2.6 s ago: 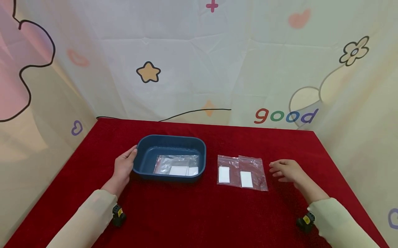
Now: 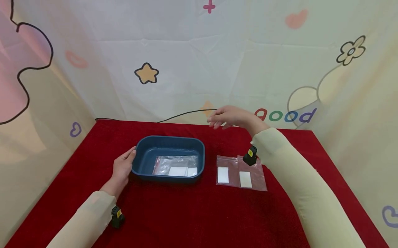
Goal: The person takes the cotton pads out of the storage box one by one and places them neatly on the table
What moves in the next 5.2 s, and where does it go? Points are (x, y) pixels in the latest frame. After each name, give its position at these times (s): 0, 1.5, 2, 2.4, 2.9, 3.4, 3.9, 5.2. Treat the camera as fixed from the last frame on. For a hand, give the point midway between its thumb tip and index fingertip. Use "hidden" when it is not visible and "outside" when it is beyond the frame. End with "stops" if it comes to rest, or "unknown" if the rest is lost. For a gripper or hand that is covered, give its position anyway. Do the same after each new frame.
clear zip bag with white cotton pad: (173, 167) (173, 167) (173, 167) (173, 167) (174, 167) (173, 166) (172, 165) (169, 154)
right hand: (210, 123) (178, 146) (179, 153) (178, 155) (182, 157) (182, 157) (183, 156) (179, 147)

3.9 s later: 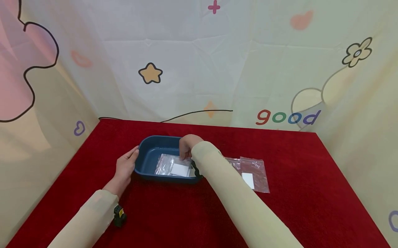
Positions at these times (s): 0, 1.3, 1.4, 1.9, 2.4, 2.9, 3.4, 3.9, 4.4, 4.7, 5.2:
clear zip bag with white cotton pad: (175, 165) (172, 154) (172, 153) (170, 146) (169, 141) (173, 140) (179, 143) (194, 146) (206, 152) (216, 152) (237, 154)
right hand: (186, 156) (181, 147) (181, 146) (180, 139) (181, 136) (187, 137) (194, 140) (207, 147) (217, 153) (226, 153) (246, 155)

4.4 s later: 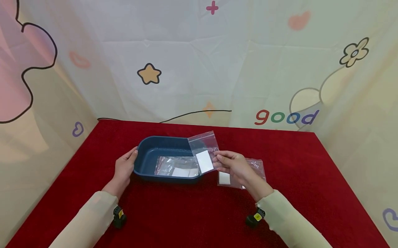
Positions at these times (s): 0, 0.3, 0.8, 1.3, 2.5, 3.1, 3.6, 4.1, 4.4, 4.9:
clear zip bag with white cotton pad: (205, 152) (215, 152) (237, 153) (255, 154) (276, 170) (277, 174) stops
right hand: (215, 153) (225, 153) (245, 155) (262, 157) (281, 173) (282, 176) (283, 178) stops

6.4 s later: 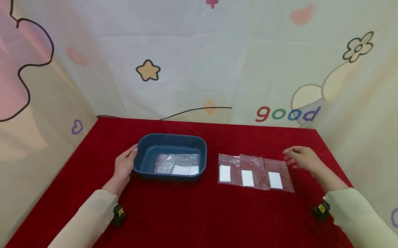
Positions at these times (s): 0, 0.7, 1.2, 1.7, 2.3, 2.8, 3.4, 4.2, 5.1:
right hand: (280, 151) (263, 125) (240, 116) (218, 118) (201, 127) (190, 133) (183, 139) (183, 148) (183, 156)

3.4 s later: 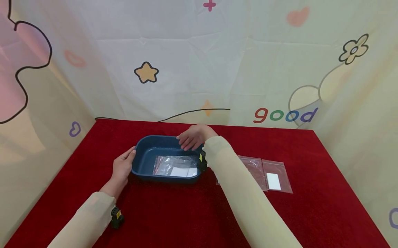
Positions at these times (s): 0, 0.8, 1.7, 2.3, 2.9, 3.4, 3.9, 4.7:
clear zip bag with white cotton pad: (173, 167) (173, 167) (173, 166) (171, 163) (169, 158) (169, 153) (170, 146) (177, 143)
right hand: (182, 141) (181, 150) (181, 158) (181, 155) (179, 150) (179, 145) (183, 140) (191, 141)

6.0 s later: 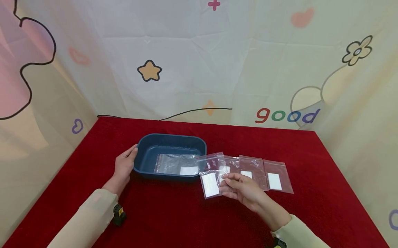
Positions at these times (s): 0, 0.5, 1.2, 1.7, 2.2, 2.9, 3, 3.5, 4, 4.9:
clear zip bag with white cotton pad: (213, 176) (224, 187) (229, 200) (229, 202) stops
right hand: (223, 176) (232, 187) (235, 198) (235, 203) (239, 206) (241, 205) (242, 204) (241, 194) (237, 169) (232, 144)

